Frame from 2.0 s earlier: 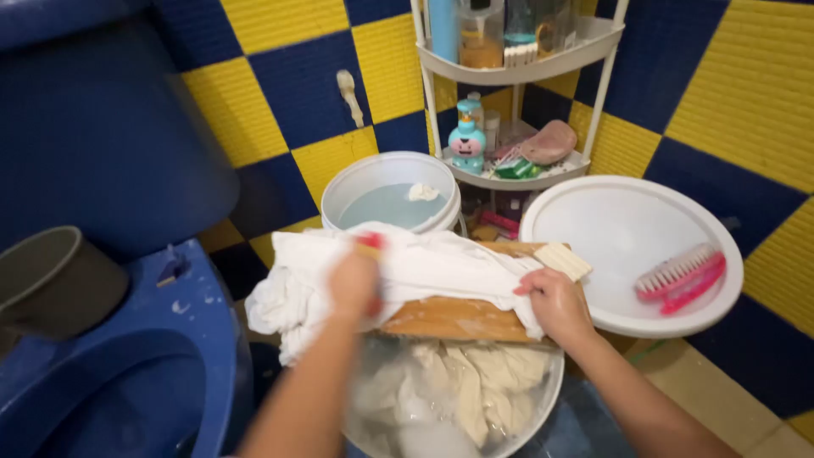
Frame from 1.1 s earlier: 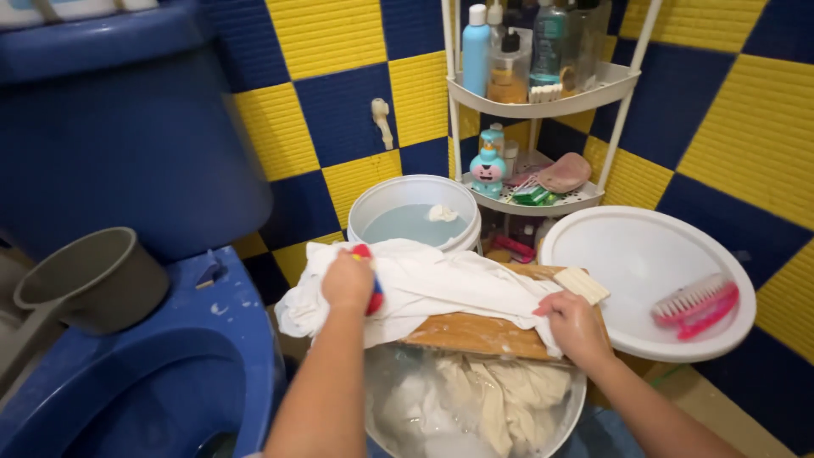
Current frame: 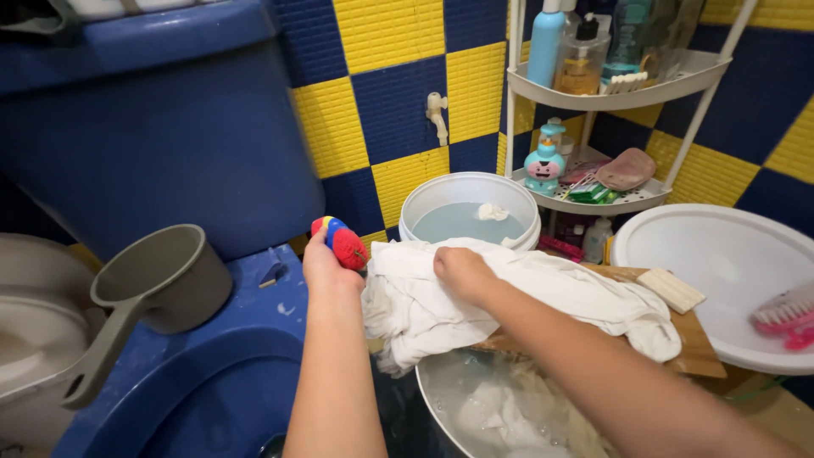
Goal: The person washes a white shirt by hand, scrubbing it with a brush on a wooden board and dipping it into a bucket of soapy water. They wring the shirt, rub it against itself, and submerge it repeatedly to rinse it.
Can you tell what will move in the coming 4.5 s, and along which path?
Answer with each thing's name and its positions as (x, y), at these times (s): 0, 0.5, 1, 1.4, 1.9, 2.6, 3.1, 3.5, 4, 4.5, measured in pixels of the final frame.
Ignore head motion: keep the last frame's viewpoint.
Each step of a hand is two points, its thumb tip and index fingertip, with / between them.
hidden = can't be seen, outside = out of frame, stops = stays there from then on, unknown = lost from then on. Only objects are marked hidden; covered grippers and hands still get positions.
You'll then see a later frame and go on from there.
white shirt: (490, 299) (490, 295) (519, 286) (531, 285) (518, 282) (518, 288) (538, 303) (528, 302) (496, 291) (498, 298)
red, yellow and blue scrub brush: (341, 242) (342, 238) (373, 248) (460, 322) (382, 252) (372, 267) (353, 307) (343, 294) (618, 319) (604, 331)
left hand: (322, 226)/(333, 224) (325, 223)/(334, 220) (362, 227)/(365, 227) (482, 307)/(449, 257) (399, 228)/(404, 232) (391, 246)/(398, 233) (378, 290)/(371, 290) (363, 269)/(358, 277) (612, 306)/(591, 298) (586, 310)/(567, 293)
right hand: (440, 265)/(439, 265) (468, 244)/(469, 250) (713, 283)/(697, 287) (691, 286)/(689, 286) (667, 303)/(657, 283) (639, 307)/(618, 296) (653, 289)/(663, 278) (653, 300)/(641, 285) (630, 309)/(646, 307) (624, 309)/(634, 306)

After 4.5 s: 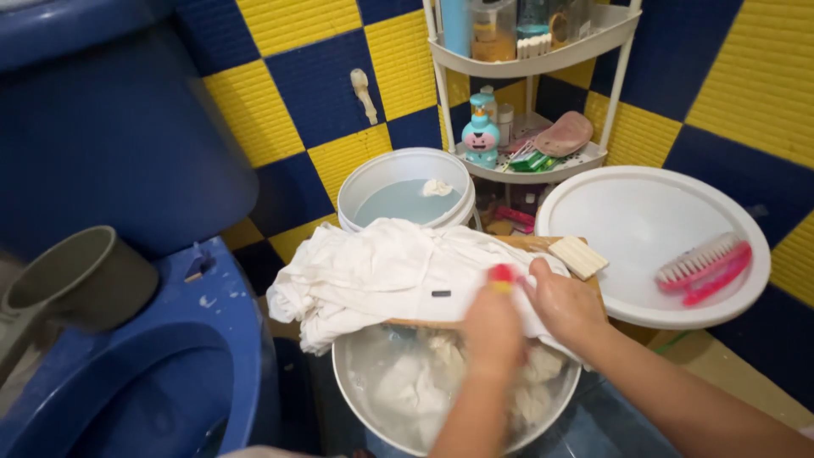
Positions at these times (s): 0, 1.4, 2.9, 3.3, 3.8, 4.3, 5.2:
white shirt: (407, 280) (426, 280) (413, 283) (418, 280) (411, 280) (414, 282) (420, 282)
red, yellow and blue scrub brush: (506, 305) (375, 300) (515, 307) (503, 298) (519, 309) (513, 311) (390, 341)
left hand: (487, 286)/(474, 270) (382, 280)/(367, 267) (494, 279)/(484, 278) (455, 272)/(453, 275) (497, 280)/(486, 277) (495, 285)/(487, 283) (366, 319)/(387, 318)
right hand: (526, 282)/(538, 278) (502, 313)/(532, 304) (530, 276)/(552, 276) (535, 272)/(552, 276) (533, 271)/(548, 274) (535, 271)/(549, 275) (506, 219)/(487, 237)

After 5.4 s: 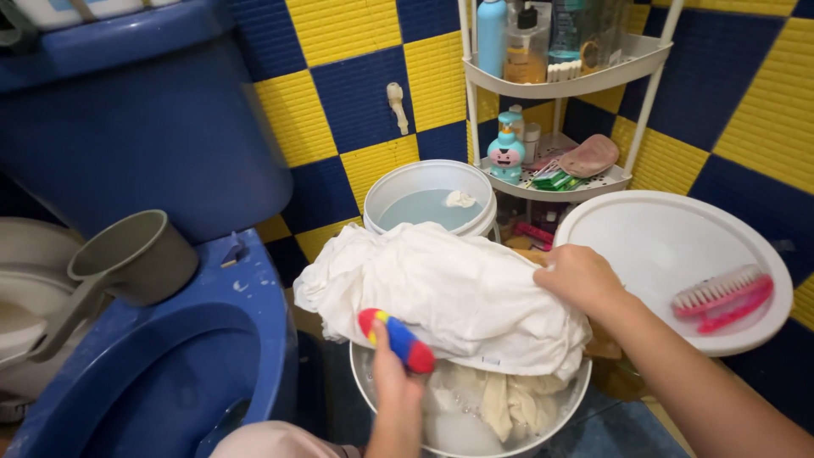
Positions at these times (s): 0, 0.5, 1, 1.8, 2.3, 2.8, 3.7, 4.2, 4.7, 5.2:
white shirt: (445, 295) (430, 291) (416, 297) (430, 306) (435, 309) (422, 301) (449, 304) (449, 302) (434, 251) (446, 266)
red, yellow and blue scrub brush: (397, 340) (284, 199) (265, 183) (282, 252) (295, 257) (538, 295) (390, 300) (387, 304) (317, 129) (323, 275)
left hand: (375, 324)/(394, 321) (260, 167)/(290, 172) (255, 153)/(275, 164) (281, 230)/(286, 244) (297, 234)/(274, 245) (528, 278)/(509, 266) (400, 290)/(386, 272) (397, 293)/(384, 276) (317, 123)/(300, 99) (335, 249)/(304, 233)
right hand: (539, 273)/(545, 270) (475, 317)/(461, 269) (454, 292)/(450, 268) (485, 245)/(487, 249) (523, 316)/(529, 287) (542, 305)/(544, 298) (549, 314)/(552, 305) (521, 267)/(522, 261) (515, 238)/(519, 237) (515, 316)/(502, 307)

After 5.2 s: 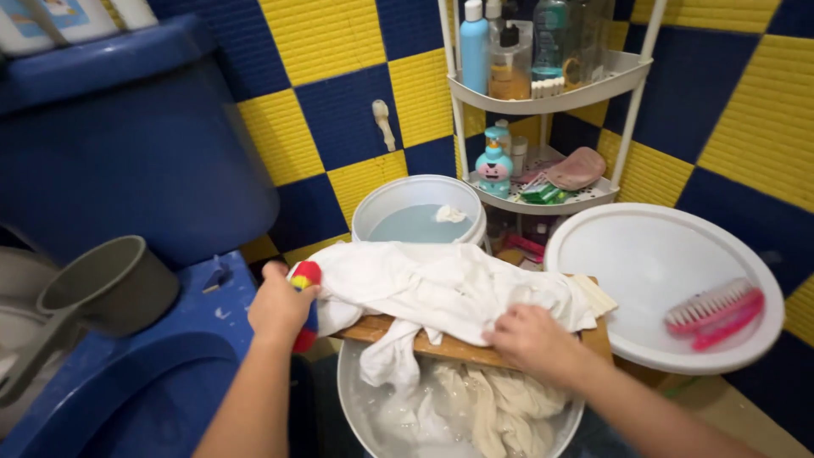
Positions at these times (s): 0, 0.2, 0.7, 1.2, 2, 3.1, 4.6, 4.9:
white shirt: (432, 290) (437, 296) (437, 296) (429, 303) (435, 302) (436, 301) (424, 294) (406, 285)
red, yellow and blue scrub brush: (305, 303) (391, 287) (419, 330) (379, 342) (452, 349) (416, 314) (334, 320) (352, 285)
left hand: (318, 275)/(285, 260) (405, 282)/(382, 278) (419, 313)/(396, 300) (376, 321)/(356, 316) (443, 325)/(426, 310) (420, 299)/(404, 290) (345, 298)/(330, 281) (354, 269)/(344, 246)
right hand: (504, 341)/(491, 332) (508, 355)/(499, 344) (513, 356)/(515, 351) (502, 361)/(508, 346) (504, 362)/(497, 352) (500, 359)/(495, 350) (477, 298)/(468, 290) (468, 252)/(457, 246)

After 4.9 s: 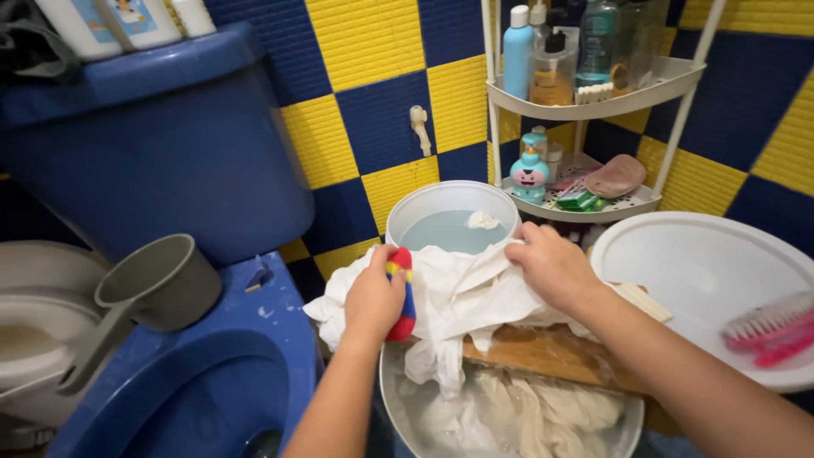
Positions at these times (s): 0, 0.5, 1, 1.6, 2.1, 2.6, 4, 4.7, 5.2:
white shirt: (455, 295) (467, 298) (478, 304) (482, 319) (473, 316) (489, 300) (476, 303) (455, 300) (473, 303)
red, yellow and blue scrub brush: (402, 293) (433, 242) (440, 274) (449, 284) (435, 272) (424, 299) (424, 265) (525, 280) (398, 286)
left hand: (405, 277)/(394, 253) (463, 267)/(449, 261) (452, 250)/(452, 261) (475, 262)/(472, 282) (464, 261)/(449, 275) (445, 313)/(432, 302) (441, 282)/(442, 257) (516, 296)/(523, 271) (402, 274)/(389, 250)
right hand: (520, 264)/(508, 258) (519, 260)/(490, 232) (488, 290)/(479, 281) (493, 316)/(495, 301) (497, 322)/(507, 316) (555, 239)/(560, 252) (558, 308)/(555, 308) stops

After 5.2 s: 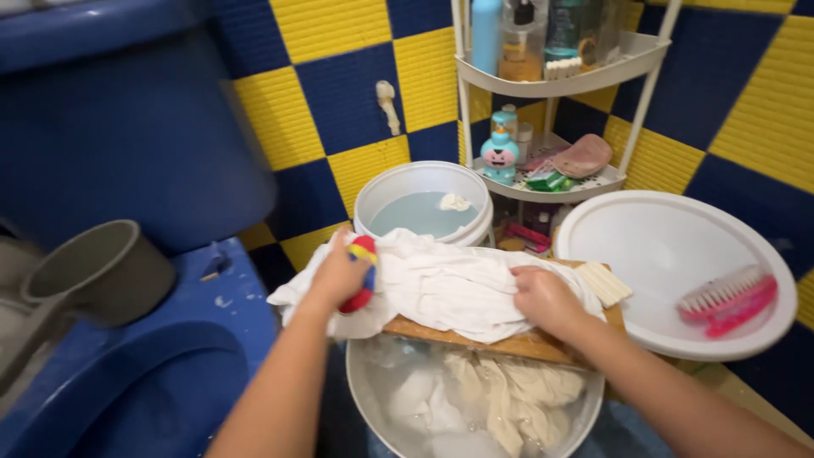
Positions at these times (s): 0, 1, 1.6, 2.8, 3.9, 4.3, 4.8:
white shirt: (439, 288) (463, 336) (464, 315) (453, 248) (485, 285) (492, 258) (500, 295)
red, yellow and blue scrub brush: (360, 272) (313, 301) (255, 243) (118, 159) (345, 262) (284, 216) (319, 236)
left hand: (364, 260)/(350, 234) (322, 282)/(311, 293) (249, 220)/(267, 234) (90, 141)/(150, 139) (341, 242)/(355, 244) (274, 190)/(292, 198) (309, 215)/(329, 231)
right hand: (522, 292)/(519, 290) (473, 322)/(480, 300) (535, 228)/(531, 236) (607, 164)/(605, 155) (552, 225)/(548, 222) (608, 167)/(606, 166) (594, 214)/(592, 206)

